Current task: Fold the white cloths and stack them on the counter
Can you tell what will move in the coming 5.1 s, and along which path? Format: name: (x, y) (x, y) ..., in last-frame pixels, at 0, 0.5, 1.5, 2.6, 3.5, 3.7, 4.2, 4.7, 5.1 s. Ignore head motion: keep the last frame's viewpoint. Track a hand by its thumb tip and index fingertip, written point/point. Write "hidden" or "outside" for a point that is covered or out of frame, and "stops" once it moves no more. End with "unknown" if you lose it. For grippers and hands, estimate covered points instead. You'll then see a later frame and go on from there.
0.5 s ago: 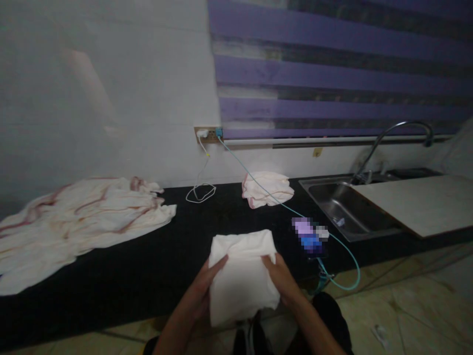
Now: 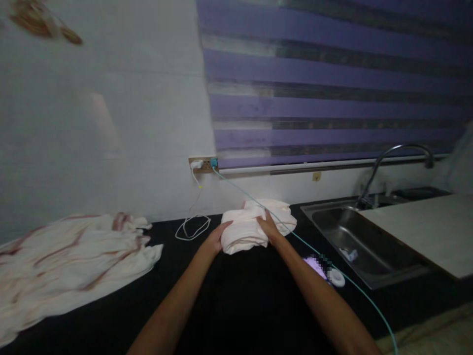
folded white cloth with pink trim: (244, 230) (267, 221) (267, 223) (269, 216) stops
left hand: (239, 220)/(242, 222) (263, 201)/(261, 193) unknown

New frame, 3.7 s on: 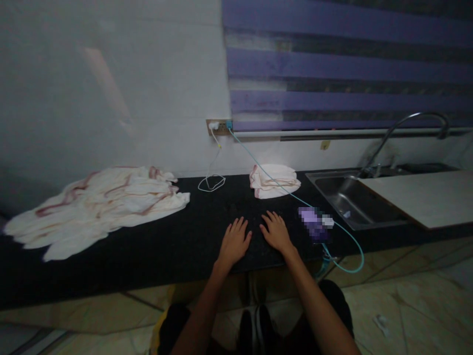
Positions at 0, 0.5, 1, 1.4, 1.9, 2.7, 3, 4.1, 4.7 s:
long white trousers: (157, 208) (157, 208) (157, 208) (157, 208) (157, 208) (157, 208) (157, 208) (157, 208) (157, 224)
left hand: (250, 233)/(247, 222) (250, 232)/(248, 222) (250, 232)/(247, 223) (250, 233)/(247, 222) (243, 229)/(242, 239) (237, 225)/(236, 228) (195, 218)/(187, 210) (191, 223)/(177, 219) (191, 226)/(188, 226)

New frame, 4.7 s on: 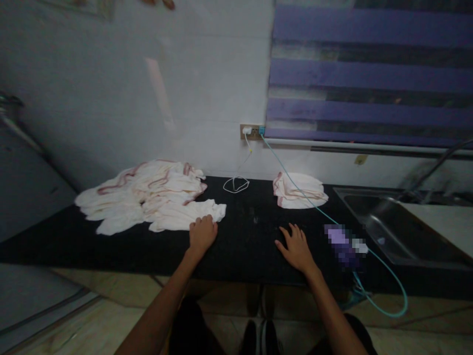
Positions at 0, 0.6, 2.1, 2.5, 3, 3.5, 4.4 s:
long white trousers: (185, 215) (225, 226) (270, 228) (268, 226) (276, 222) (280, 221) (269, 225)
left hand: (216, 224)/(213, 223) (255, 259)/(263, 246) (309, 201)/(303, 200) (306, 231)/(304, 224) (318, 232)/(314, 218) (317, 229)/(316, 220) (307, 252)/(303, 236)
right hand: (277, 243)/(281, 229) (270, 259)/(268, 231) (326, 270)/(323, 267) (330, 274)/(326, 266) (332, 276)/(332, 266) (317, 251)/(313, 240) (299, 215)/(297, 210)

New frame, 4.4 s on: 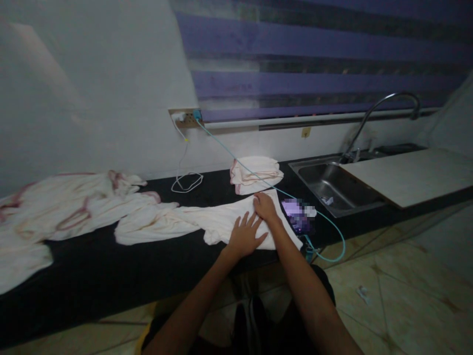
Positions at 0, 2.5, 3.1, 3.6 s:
long white trousers: (220, 222) (219, 236) stops
left hand: (266, 235)/(262, 220) (160, 233)/(150, 227) (218, 257)/(213, 245) unknown

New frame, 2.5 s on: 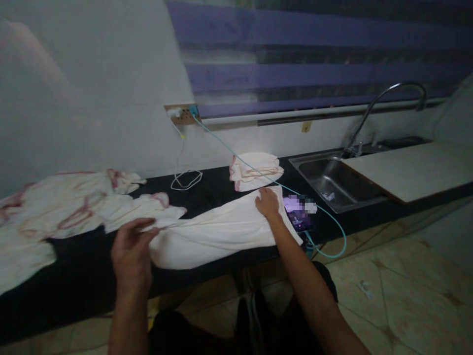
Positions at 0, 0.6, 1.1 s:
left hand: (157, 231)/(148, 225) (218, 253)/(213, 242) unknown

